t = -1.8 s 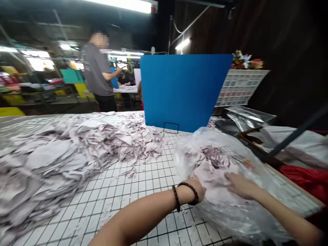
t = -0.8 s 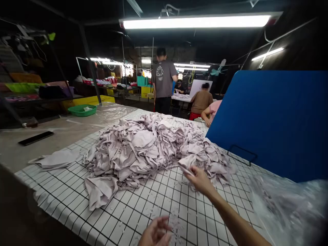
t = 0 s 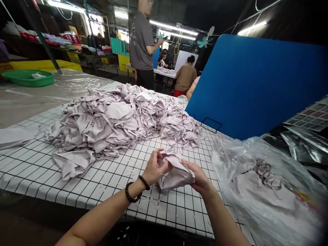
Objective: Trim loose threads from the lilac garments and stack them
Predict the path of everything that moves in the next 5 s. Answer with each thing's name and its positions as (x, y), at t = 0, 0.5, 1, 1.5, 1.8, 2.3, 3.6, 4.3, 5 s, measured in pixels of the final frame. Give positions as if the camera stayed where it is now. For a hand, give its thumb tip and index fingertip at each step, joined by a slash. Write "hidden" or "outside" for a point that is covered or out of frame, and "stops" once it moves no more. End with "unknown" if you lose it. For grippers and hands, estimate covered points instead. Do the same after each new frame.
lilac garment with thin straps: (176, 172) (166, 172) (161, 174) (174, 166) (193, 171) (191, 179) (169, 174) (170, 178) (163, 167)
left hand: (169, 163)/(165, 151) (162, 151)/(163, 155) (156, 154)/(158, 158) (149, 148)/(149, 152) (160, 164)/(154, 163) (156, 163)/(146, 161) (141, 168)/(144, 172) (157, 167)/(162, 166) (155, 166)/(159, 162)
right hand: (182, 160)/(176, 162) (186, 170)/(187, 159) (173, 168)/(174, 169) (212, 163)/(213, 166) (257, 169)/(248, 173) (234, 168)/(226, 168) (192, 204)/(184, 198) (174, 163)/(171, 161) (163, 180)/(163, 177)

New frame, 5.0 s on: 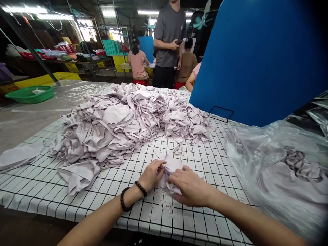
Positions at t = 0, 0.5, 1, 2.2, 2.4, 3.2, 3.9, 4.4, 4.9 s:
lilac garment with thin straps: (172, 171) (181, 181) (178, 174) (179, 177) (174, 174) (173, 175) (184, 167) (191, 148) (191, 150)
left hand: (163, 169)/(167, 165) (162, 179)/(164, 174) (159, 180)/(164, 179) (154, 180)/(160, 173) (146, 178)/(151, 173) (143, 171)/(146, 165) (150, 159)/(151, 154) (156, 131)/(154, 134) (153, 133)/(156, 123)
right hand: (174, 186)/(174, 183) (167, 163)/(161, 162) (172, 138)/(173, 142) (203, 161)/(203, 159) (198, 197)/(198, 195) (209, 198)/(200, 194) (216, 169)/(214, 170) (235, 140)/(234, 141) (227, 143)/(225, 136)

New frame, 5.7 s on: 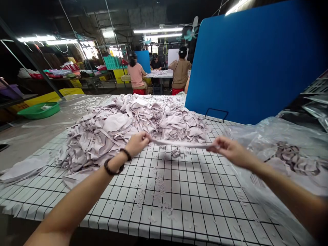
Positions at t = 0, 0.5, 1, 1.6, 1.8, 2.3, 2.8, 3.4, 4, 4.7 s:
lilac garment with thin straps: (180, 144) (174, 189) (172, 186) (174, 188) (177, 188) (179, 187) (177, 190) stops
left hand: (149, 140)/(152, 141) (139, 198)/(150, 196) (201, 189)/(201, 175) (193, 172)/(189, 157) (188, 157)/(185, 152) (193, 166)/(194, 172) (193, 177)/(192, 182) (187, 181)/(184, 177) (188, 179)/(185, 179) (187, 182)/(182, 174)
right hand: (211, 149)/(214, 150) (212, 207)/(207, 200) (187, 149)/(187, 147) (187, 144)/(185, 143) (190, 150)/(187, 149) (190, 168)/(185, 165) (192, 177)/(189, 177) (191, 175)/(190, 178) (191, 176)/(189, 178) (192, 157)/(190, 154)

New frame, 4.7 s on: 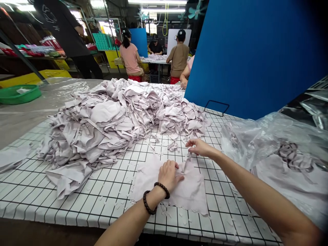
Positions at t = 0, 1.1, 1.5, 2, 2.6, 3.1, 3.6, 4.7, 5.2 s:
left hand: (183, 178)/(178, 169) (159, 161)/(157, 157) (158, 161)/(156, 155) (158, 159)/(156, 155) (151, 154)/(156, 153) (152, 153)/(156, 154) (152, 153)/(156, 154) (151, 154)/(154, 153) (156, 156)/(160, 158)
right hand: (189, 152)/(187, 149) (167, 140)/(163, 138) (160, 140)/(159, 142) (165, 131)/(162, 128) (171, 141)/(161, 135) (173, 142)/(163, 139) (157, 140)/(157, 133) (151, 131)/(149, 130) (161, 146)/(153, 144)

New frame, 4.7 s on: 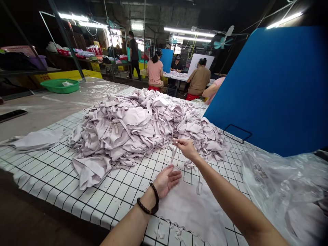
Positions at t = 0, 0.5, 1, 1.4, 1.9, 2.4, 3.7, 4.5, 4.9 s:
left hand: (172, 165)/(174, 165) (180, 169)/(181, 172) (178, 181)/(176, 183) (171, 185)/(168, 181) (175, 188)/(171, 181) (176, 187)/(172, 184) (176, 186)/(173, 184) (174, 188)/(169, 181) (178, 192)/(180, 179)
right hand: (175, 143)/(172, 141) (183, 160)/(175, 156) (179, 179)/(178, 179) (178, 179)/(178, 183) (180, 176)/(181, 180) (180, 182)/(181, 185) (179, 183)/(178, 185) (180, 158)/(178, 156) (178, 156)/(178, 154)

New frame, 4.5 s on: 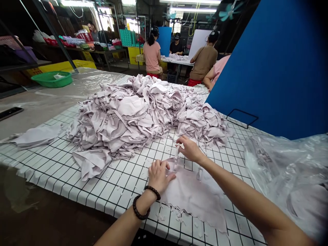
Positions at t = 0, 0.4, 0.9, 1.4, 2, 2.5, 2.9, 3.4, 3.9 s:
lilac garment with thin straps: hidden hidden (144, 122) (176, 128) (192, 156) (201, 143) (200, 141) (191, 148) (189, 150)
left hand: (174, 175)/(168, 169) (178, 179)/(179, 167) (157, 163)/(159, 154) (147, 147)/(147, 136) (187, 174)/(191, 157) (185, 123)/(181, 131) (183, 117)/(182, 120) (186, 138)/(180, 128) (178, 146)/(181, 137)
right hand: (179, 146)/(177, 144) (177, 145)/(178, 143) (140, 126)/(143, 120) (192, 127)/(190, 129) (209, 145)/(207, 146) (215, 129)/(210, 128) (222, 130)/(219, 133) (207, 134)/(205, 132) (202, 148)/(196, 141)

